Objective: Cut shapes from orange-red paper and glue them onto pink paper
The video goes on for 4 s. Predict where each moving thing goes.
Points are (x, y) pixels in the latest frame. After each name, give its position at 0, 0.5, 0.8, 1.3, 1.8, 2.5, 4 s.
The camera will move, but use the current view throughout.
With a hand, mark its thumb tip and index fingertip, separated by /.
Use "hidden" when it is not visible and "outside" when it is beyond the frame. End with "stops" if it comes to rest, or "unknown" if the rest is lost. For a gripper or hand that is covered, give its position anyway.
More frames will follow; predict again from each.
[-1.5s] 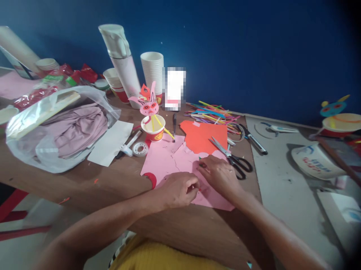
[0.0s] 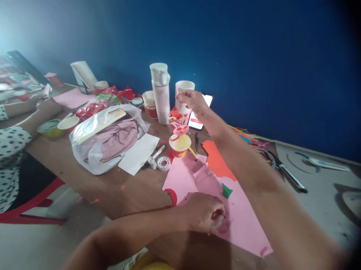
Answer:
left hand: (221, 219)/(222, 219) (221, 218)/(221, 218) (220, 217)/(221, 218) (220, 206)/(222, 208) (223, 205)/(221, 204) (223, 205)/(223, 206) (203, 175)/(203, 174)
right hand: (179, 96)/(177, 98) (176, 111)/(174, 112) (181, 110)/(179, 111) (227, 153)/(223, 155) (226, 202)/(223, 203) (225, 205)/(222, 206) (213, 179)/(208, 177)

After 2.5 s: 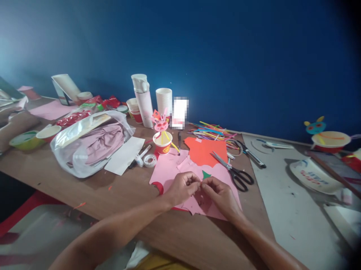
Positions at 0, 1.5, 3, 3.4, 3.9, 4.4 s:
left hand: (200, 184)/(201, 186) (183, 164)/(183, 163) (183, 167)/(183, 166) (175, 168)/(174, 167) (174, 173)/(176, 172) (177, 179)/(180, 179)
right hand: (203, 184)/(202, 187) (193, 166)/(189, 166) (190, 171)/(190, 173) (190, 170)/(190, 172) stops

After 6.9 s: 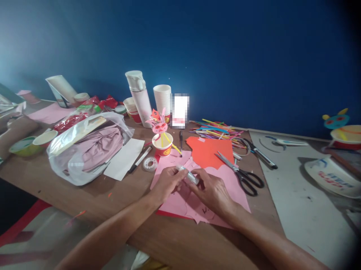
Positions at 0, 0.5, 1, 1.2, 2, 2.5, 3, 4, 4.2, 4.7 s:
right hand: (189, 182)/(192, 176) (196, 174)/(194, 191) (196, 174)/(195, 193) (191, 180)/(192, 184) (196, 173)/(197, 193) (196, 173)/(198, 193) (196, 172)/(197, 190) (188, 179)/(190, 176) (189, 177)/(189, 183) (192, 174)/(188, 190)

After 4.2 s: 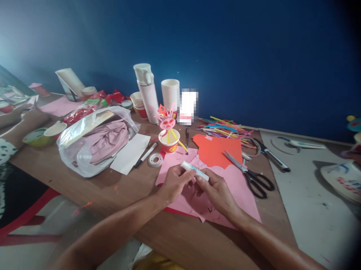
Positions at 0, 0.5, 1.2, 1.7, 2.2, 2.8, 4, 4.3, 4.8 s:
white glue tube: (195, 171) (192, 169) (209, 161) (207, 166) (202, 171) (205, 173) stops
left hand: (195, 170)/(194, 176) (196, 171)/(195, 177) (190, 168)/(190, 161) (187, 163)/(187, 162) (189, 164)/(188, 164) (190, 167)/(190, 168) (191, 175)/(196, 169) stops
right hand: (196, 175)/(196, 181) (199, 172)/(195, 188) (210, 165)/(209, 158) (207, 171)/(205, 164) (204, 176)/(202, 168) (204, 177)/(203, 171) (204, 178)/(204, 170) (205, 178)/(204, 169) (208, 176)/(205, 169)

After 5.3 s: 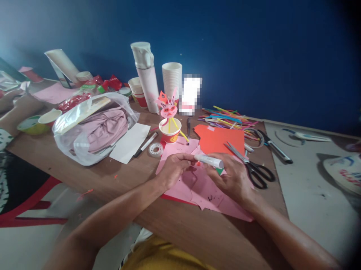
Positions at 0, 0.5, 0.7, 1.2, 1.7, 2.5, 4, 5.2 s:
white glue tube: (209, 160) (208, 161) (210, 159) (208, 161) (208, 161) (208, 159) (217, 143) hidden
left hand: (194, 164)/(196, 160) (194, 166)/(197, 161) (194, 165)/(197, 161) (195, 164)/(198, 160) (194, 163)/(197, 159) (196, 162)/(195, 162) (189, 155)/(188, 154) (189, 155)/(189, 155)
right hand: (208, 166)/(207, 158) (208, 166)/(206, 158) (209, 164)/(207, 156) (209, 165)/(206, 157) (208, 165)/(207, 157) (207, 163)/(206, 156) (215, 144)/(215, 142) unknown

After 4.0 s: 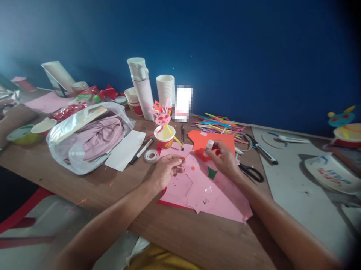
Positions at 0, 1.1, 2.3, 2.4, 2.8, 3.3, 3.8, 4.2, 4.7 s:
small orange-red paper cutout: (183, 160) (183, 160) (189, 167) (189, 167) (190, 169) (193, 160) (187, 148) (183, 148) (182, 148)
left hand: (183, 160)/(183, 159) (183, 160)/(183, 160) (187, 169)/(188, 169) (187, 170)/(188, 171) (188, 172)/(189, 172) (184, 155)/(182, 150) (184, 153)/(185, 149) (184, 155)/(185, 151) (185, 155)/(186, 152)

